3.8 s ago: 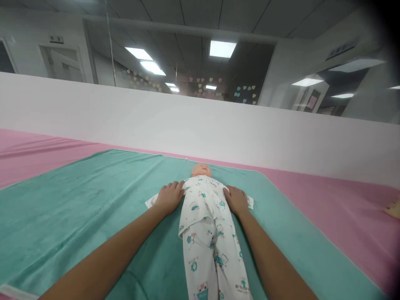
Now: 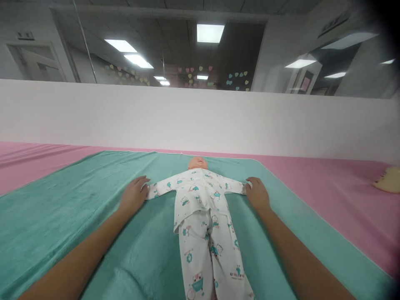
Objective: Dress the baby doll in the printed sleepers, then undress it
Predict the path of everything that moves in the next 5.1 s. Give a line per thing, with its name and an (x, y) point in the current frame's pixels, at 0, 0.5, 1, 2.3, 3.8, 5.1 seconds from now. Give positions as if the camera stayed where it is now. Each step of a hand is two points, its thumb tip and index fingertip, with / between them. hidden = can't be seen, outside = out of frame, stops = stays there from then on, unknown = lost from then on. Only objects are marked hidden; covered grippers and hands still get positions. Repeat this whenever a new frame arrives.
left hand: (147, 186)/(150, 181) (162, 191)/(161, 184) (159, 195)/(155, 185) (192, 218)/(187, 209) (193, 228)/(207, 217) (192, 223)/(204, 214)
right hand: (250, 185)/(246, 180) (228, 188)/(229, 180) (237, 190)/(242, 185) (225, 202)/(228, 201) (218, 220)/(210, 212) (222, 213)/(210, 206)

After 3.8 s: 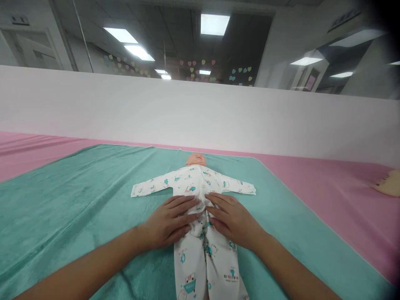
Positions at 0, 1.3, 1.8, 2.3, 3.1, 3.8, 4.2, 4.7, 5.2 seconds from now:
right hand: (215, 220)/(206, 210) (219, 212)/(207, 204) (227, 212)/(209, 203) (222, 209)/(209, 203) stops

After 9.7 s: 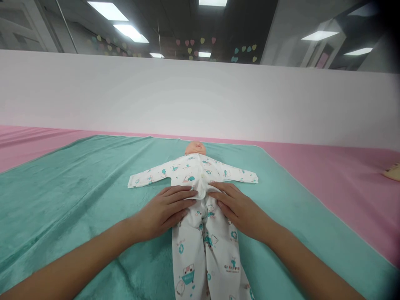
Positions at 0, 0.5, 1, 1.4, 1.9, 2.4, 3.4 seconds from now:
right hand: (224, 203)/(208, 196) (224, 204)/(208, 196) (224, 204)/(208, 196) (223, 203)/(207, 196) (219, 203)/(209, 187) (227, 199)/(217, 194) (252, 180)/(254, 178)

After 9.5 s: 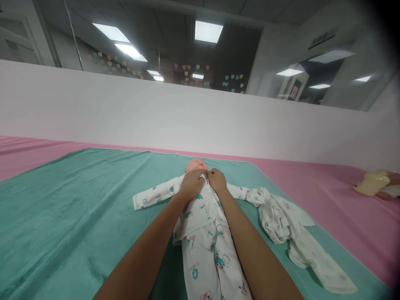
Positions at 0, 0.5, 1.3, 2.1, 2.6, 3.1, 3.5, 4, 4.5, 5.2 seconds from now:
baby doll in printed pajamas: (205, 222) (205, 222) (205, 222) (205, 222) (205, 222) (205, 222) (205, 222) (205, 222) (205, 222) (212, 211)
white and teal printed sleeper top: (202, 199) (202, 197) (207, 195) (208, 194) (206, 194) (208, 193) (205, 193) (195, 195) (177, 201) (180, 196)
left hand: (201, 179)/(208, 172) (197, 193)/(204, 186) (205, 209)/(211, 199) (205, 211)/(218, 199) (203, 212)/(216, 199) (212, 216)/(222, 208) (210, 217)/(218, 209) (127, 197)/(131, 191) (147, 203)/(147, 199) (130, 196)/(136, 192)
right hand: (210, 172)/(209, 177) (202, 199)/(207, 199) (213, 205)/(216, 210) (222, 200)/(220, 206) (220, 201)/(217, 204) (230, 197)/(228, 195) (248, 199)/(244, 194) (248, 195)/(244, 190) (179, 190)/(179, 182) (191, 176)/(191, 170)

